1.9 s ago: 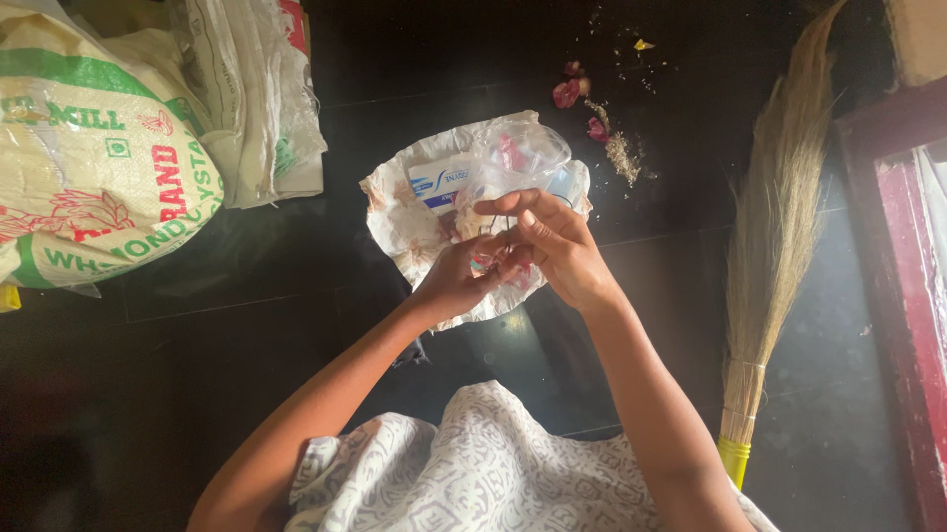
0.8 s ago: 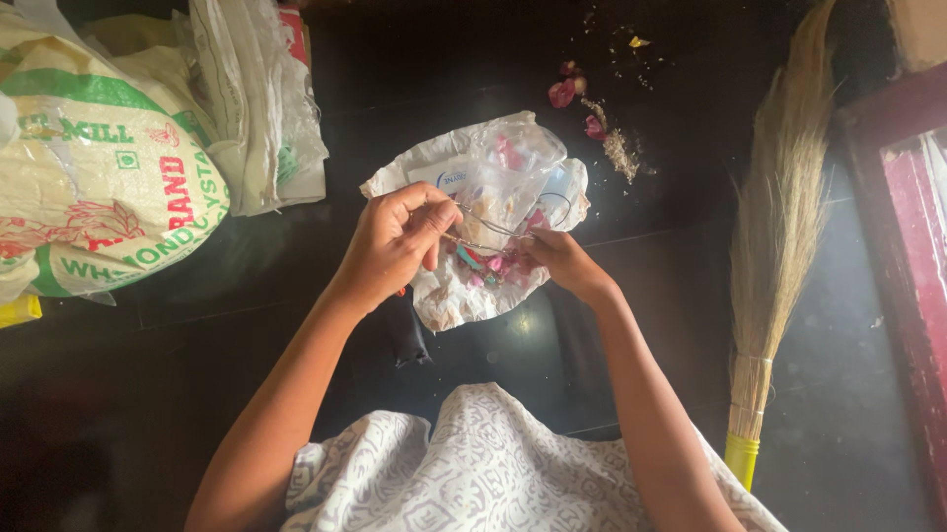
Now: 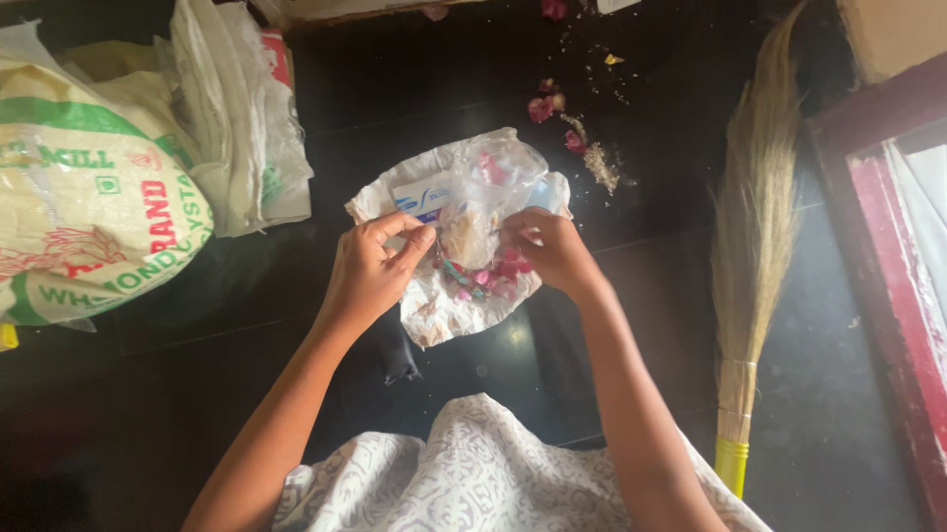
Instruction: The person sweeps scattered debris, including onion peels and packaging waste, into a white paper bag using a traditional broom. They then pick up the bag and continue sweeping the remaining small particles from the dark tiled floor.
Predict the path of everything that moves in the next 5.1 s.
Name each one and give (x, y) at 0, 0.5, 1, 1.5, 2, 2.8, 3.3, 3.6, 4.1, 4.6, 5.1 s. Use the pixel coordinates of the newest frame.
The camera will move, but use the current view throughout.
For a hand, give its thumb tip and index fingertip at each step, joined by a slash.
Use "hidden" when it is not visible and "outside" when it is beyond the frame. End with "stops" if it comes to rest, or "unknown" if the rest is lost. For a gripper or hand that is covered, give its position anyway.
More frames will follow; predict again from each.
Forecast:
grass broom with yellow handle: (744, 303) (744, 303) (744, 303) (744, 303) (744, 303) (745, 298) (787, 209) (750, 214) (641, 105) (789, 58) (889, 121)
crumpled white paper bag holding trash: (462, 233) (462, 233) (462, 233) (462, 233) (462, 233) (462, 233) (468, 217) (471, 211) (461, 217) (454, 211) (455, 207)
small tangle of thin wire: (462, 236) (463, 251) (446, 260) (314, 330) (244, 367) (241, 355) (238, 345) stops
left hand: (433, 227)/(426, 235) (453, 253)/(444, 256) (466, 261)/(460, 259) (316, 280)/(317, 294) (266, 325)/(250, 339) (392, 260)/(372, 264) (427, 267)/(407, 269) (428, 273)/(408, 274) (435, 270)/(416, 273) (419, 293)/(400, 296) (446, 280)/(429, 281)
right hand: (506, 245)/(499, 239) (480, 255)/(476, 243) (465, 254)/(463, 252) (522, 215)/(520, 223) (508, 238)/(522, 223) (706, 328)/(750, 332) (754, 250)/(786, 237) (732, 262)/(760, 239) (668, 172)/(683, 112) (808, 99)/(825, 43) (855, 183)/(904, 170)

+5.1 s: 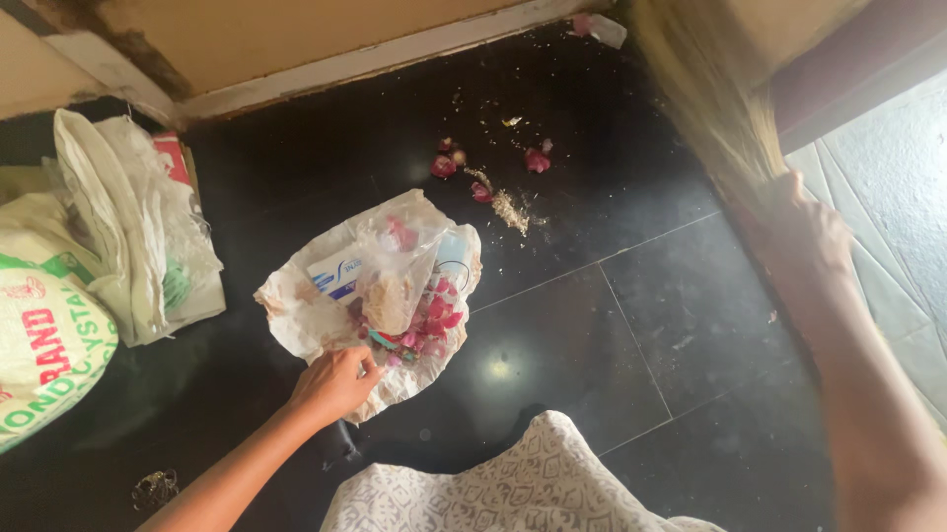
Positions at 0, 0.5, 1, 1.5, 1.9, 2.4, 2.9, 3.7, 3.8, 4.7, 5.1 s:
grass broom with yellow handle: (747, 163) (680, 195) (668, 180) (706, 169) (610, 207) (738, 187) (589, 184) (642, 210) (675, 195) (620, 152) (711, 167)
small white wrapper: (607, 30) (594, 50) (575, 80) (507, 109) (507, 109) (507, 109) (507, 109) (507, 109) (507, 109) (507, 109) (451, 166)
left hand: (380, 369)/(365, 372) (369, 377)/(355, 380) (377, 376)/(360, 378) (380, 381)/(365, 383) (372, 380)/(362, 381) (376, 379)/(366, 381) (369, 389)/(356, 392) (361, 385)/(353, 387) (355, 390)/(345, 392) (354, 395)/(345, 398) (372, 375)/(357, 377)
right hand: (743, 212)/(782, 195) (720, 250)/(727, 198) (690, 226)/(703, 177) (711, 224)/(725, 197) (642, 252)/(646, 202) (743, 254)/(759, 217) (613, 223)/(610, 187) (679, 255)/(677, 208) (716, 259)/(715, 196) (680, 177)/(647, 129) (745, 223)/(741, 164)

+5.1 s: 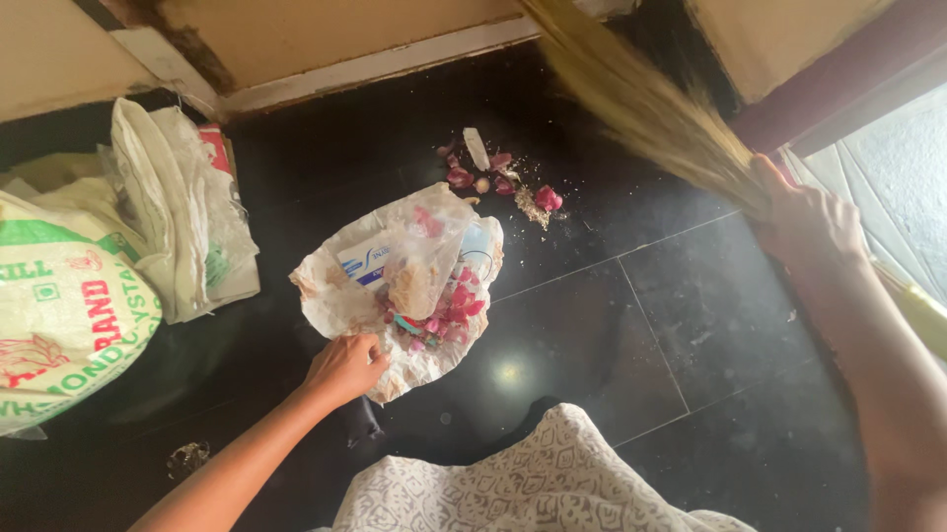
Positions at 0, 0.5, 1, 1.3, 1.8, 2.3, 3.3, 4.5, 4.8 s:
grass broom with yellow handle: (725, 166) (656, 221) (705, 316) (626, 300) (653, 293) (507, 285) (617, 317) (614, 370) (623, 355)
crumpled white paper bag holding trash: (400, 288) (404, 291) (404, 291) (404, 291) (411, 298) (349, 338) (360, 330) (369, 309) (369, 308)
small white wrapper: (475, 148) (455, 133) stops
pink onion peels: (497, 177) (497, 177) (497, 177) (497, 177) (497, 177) (497, 177) (602, 192) (630, 191) (630, 191)
black plastic roll: (360, 421) (360, 421) (360, 421) (360, 421) (360, 421) (292, 471) (240, 438) stops
left hand: (386, 355)/(372, 357) (342, 350)/(310, 354) (349, 338)/(352, 353) (332, 337)/(335, 351) (376, 341)/(359, 346) (307, 402)/(293, 400) (310, 389)/(289, 383) (317, 367)/(296, 362) (318, 366)/(297, 362)
right hand: (757, 222)/(755, 165) (702, 287)/(698, 225) (696, 372)/(724, 334) (637, 356)/(656, 308) (650, 346)/(675, 293) (518, 321)/(528, 287) (616, 348)/(618, 361) (628, 428)/(652, 397) (635, 396)/(664, 383)

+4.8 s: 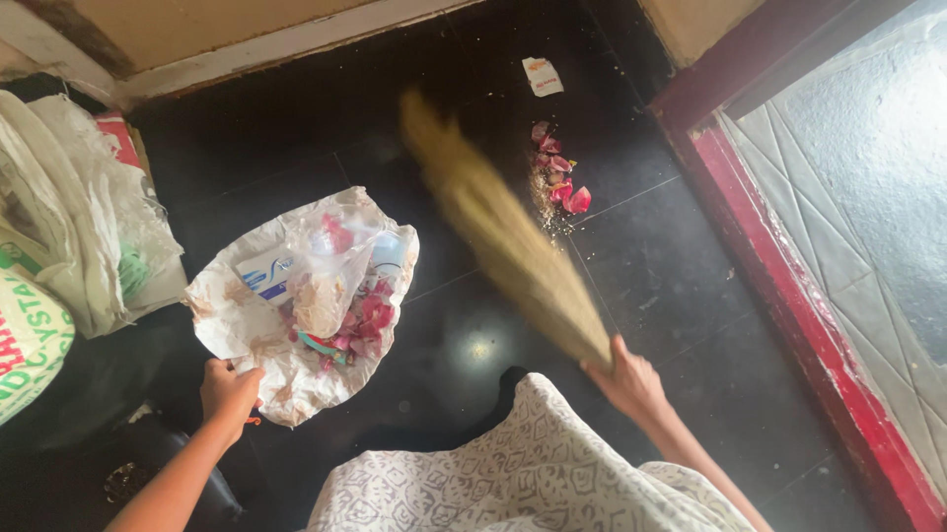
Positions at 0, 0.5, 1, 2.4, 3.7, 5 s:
grass broom with yellow handle: (570, 325) (661, 229) (622, 222) (629, 281) (601, 237) (601, 237)
crumpled white paper bag holding trash: (306, 303) (314, 286) (327, 280) (342, 284) (350, 281) (369, 263)
small white wrapper: (542, 77) (542, 77) (504, 72) (434, 111) stops
pink onion peels: (556, 170) (556, 170) (545, 164) (465, 192) (438, 192) (451, 176)
left hand: (262, 368)/(239, 366) (278, 351)/(255, 351) (291, 345)/(267, 343) (296, 343)/(268, 335) (300, 352)/(282, 331) (311, 308)/(284, 302)
right hand: (585, 364)/(612, 348) (646, 262)/(676, 255) (620, 252)/(650, 241) (619, 308)/(652, 307) (463, 196)/(460, 170) (393, 203)/(392, 205)

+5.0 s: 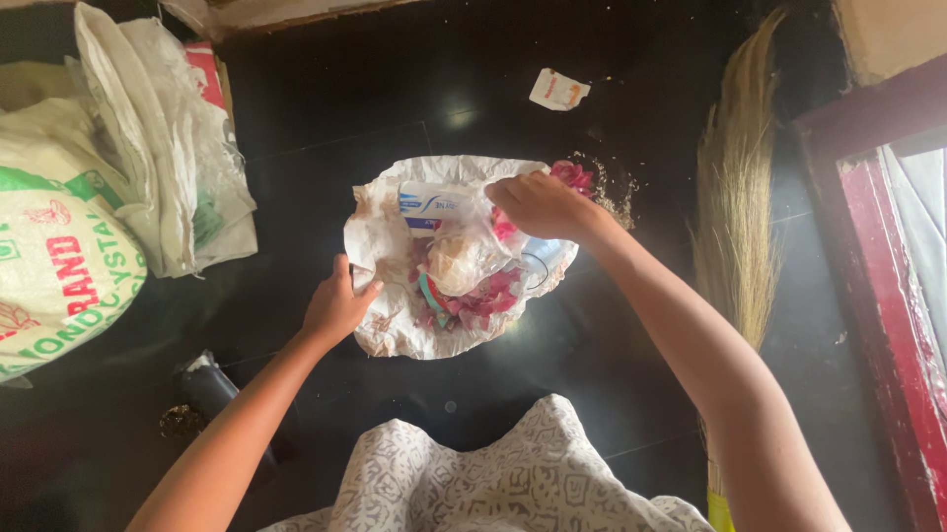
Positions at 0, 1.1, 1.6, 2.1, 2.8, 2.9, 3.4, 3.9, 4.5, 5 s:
crumpled white paper bag holding trash: (454, 256) (437, 282) (440, 283) (440, 278) (447, 258) (445, 252) (436, 254) (394, 258) (392, 265) (397, 255)
small white wrapper: (558, 90) (558, 90) (546, 98) (591, 173) (573, 189) hidden hidden hidden hidden hidden
pink onion peels: (570, 179) (578, 200) (571, 193) (577, 220) (579, 171) (525, 183) (396, 260) (350, 270) (346, 275) (352, 264)
pile of beige crumbs: (613, 204) (613, 204) (613, 204) (613, 204) (613, 204) (613, 204) (613, 204) (613, 204) (589, 197) (572, 192)
left hand: (379, 283)/(350, 271) (357, 300)/(339, 290) (363, 292)/(348, 280) (362, 288)/(346, 276) (374, 281)/(349, 267) (377, 281)/(353, 264) (370, 288)/(350, 270) (328, 302)/(315, 279) (323, 305)/(311, 278) (327, 294)/(312, 272)
right hand: (497, 197)/(493, 197) (578, 216)/(629, 176) (536, 129)/(539, 99) (573, 209)/(581, 184) (583, 188)/(584, 180) (536, 205)/(530, 191) (508, 221)/(510, 199) (591, 261)/(650, 230) (563, 230)/(594, 180) (556, 213)/(593, 175)

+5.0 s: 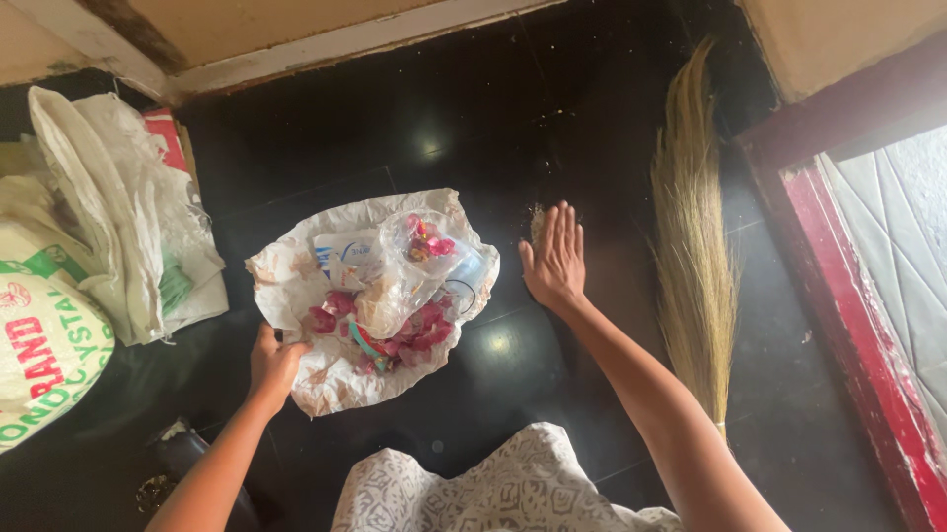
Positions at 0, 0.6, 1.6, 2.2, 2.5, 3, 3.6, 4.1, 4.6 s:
crumpled white paper bag holding trash: (376, 299) (381, 297) (411, 293) (399, 295) (374, 289) (384, 290) (379, 312) (390, 313) (386, 297)
pink onion peels: (331, 312) (337, 307) (364, 297) (364, 307) (354, 315) (356, 318) (348, 325) (357, 322) (357, 312)
pile of beige crumbs: (537, 225) (534, 227) (553, 251) stops
left hand: (308, 343)/(292, 323) (314, 337)/(298, 312) (334, 309)/(300, 288) (486, 303)/(483, 288) (424, 282)/(414, 273) (452, 308)/(447, 302) (477, 353)/(476, 343) (481, 349)/(478, 340) (479, 342)/(474, 336)
right hand: (525, 245)/(556, 207) (542, 260)/(541, 250) (544, 341)/(553, 296) (517, 346)/(516, 299) (474, 446)/(439, 406) (476, 276)/(472, 234) (451, 241)/(449, 187) (541, 137)/(588, 122) (527, 278)/(564, 243)

